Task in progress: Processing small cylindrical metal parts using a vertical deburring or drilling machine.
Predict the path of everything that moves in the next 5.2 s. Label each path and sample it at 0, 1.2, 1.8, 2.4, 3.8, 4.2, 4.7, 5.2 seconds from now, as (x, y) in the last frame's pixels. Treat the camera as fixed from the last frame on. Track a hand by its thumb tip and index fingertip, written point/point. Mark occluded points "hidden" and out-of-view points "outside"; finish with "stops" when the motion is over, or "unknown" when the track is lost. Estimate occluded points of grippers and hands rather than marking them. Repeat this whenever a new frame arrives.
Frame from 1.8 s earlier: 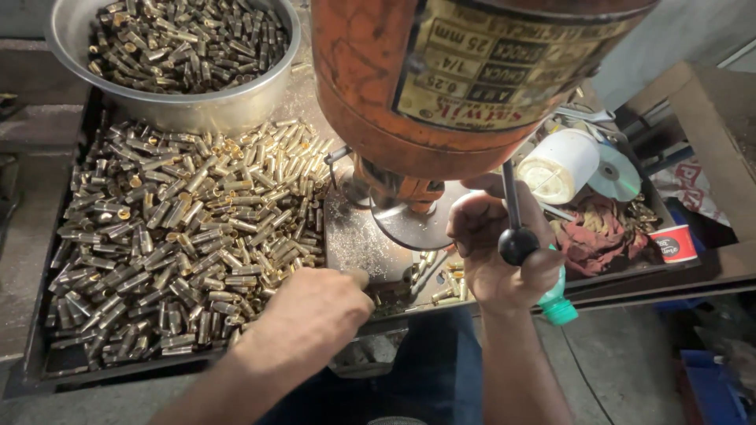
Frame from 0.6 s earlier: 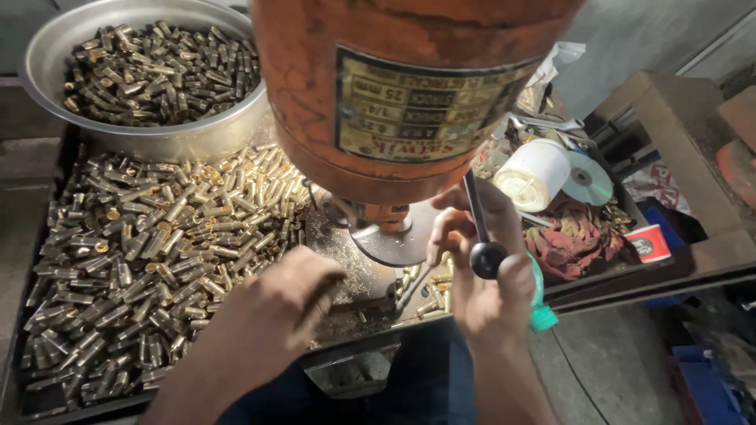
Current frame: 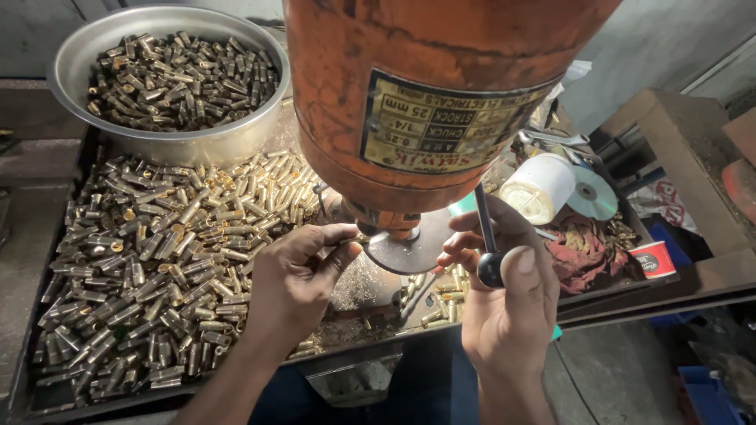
drill press feed lever with black ball knob: (491, 260) (497, 266) (503, 270) (499, 265) (464, 250) (462, 248) (491, 261) (501, 263)
small brass cylindrical part: hidden hidden hidden hidden (364, 240) (363, 240) (363, 240) (244, 238)
left hand: (356, 246)/(351, 231) (355, 248)/(356, 231) (204, 79)/(212, 75) (285, 187)/(283, 176) (359, 247)/(352, 231) (358, 247)/(352, 231) (358, 246)/(354, 230) (269, 238)/(270, 232)
right hand: (531, 253)/(485, 202) (534, 309)/(464, 211) (544, 318)/(463, 211) (540, 314)/(458, 209) (476, 258)/(469, 207) (473, 258)/(472, 207) (514, 280)/(454, 221) (543, 299)/(465, 207)

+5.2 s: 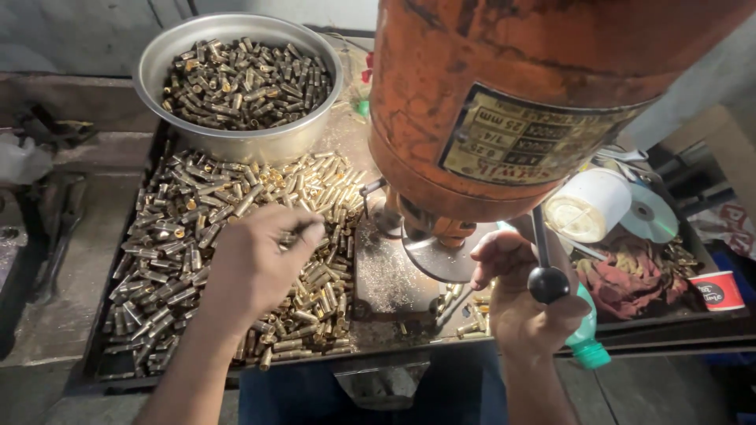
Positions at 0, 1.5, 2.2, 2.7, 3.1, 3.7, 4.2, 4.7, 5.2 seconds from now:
drill press feed lever with black ball knob: (547, 275) (512, 264) (500, 249) (542, 273) (544, 272) (543, 274) (539, 271) (503, 255) (537, 271)
small brass cylindrical part: hidden (405, 243) (404, 245) (358, 226) hidden hidden hidden hidden hidden
small brass cylindrical part: hidden hidden hidden hidden hidden (373, 245) (401, 242) (404, 243) (396, 241)
left hand: (318, 234)/(318, 228) (400, 253)/(396, 236) (401, 252)/(396, 239) (349, 236)/(351, 236) (355, 313)/(337, 301) (366, 257)/(375, 248) (400, 248)/(394, 232) (401, 250)/(395, 234) (393, 250)/(394, 234)
right hand: (593, 313)/(510, 217) (529, 274)/(508, 215) (510, 260)/(512, 215) (585, 313)/(508, 217) (589, 309)/(512, 210) (590, 315)/(510, 213) (576, 303)/(499, 228) (515, 271)/(517, 218) (572, 301)/(507, 213)

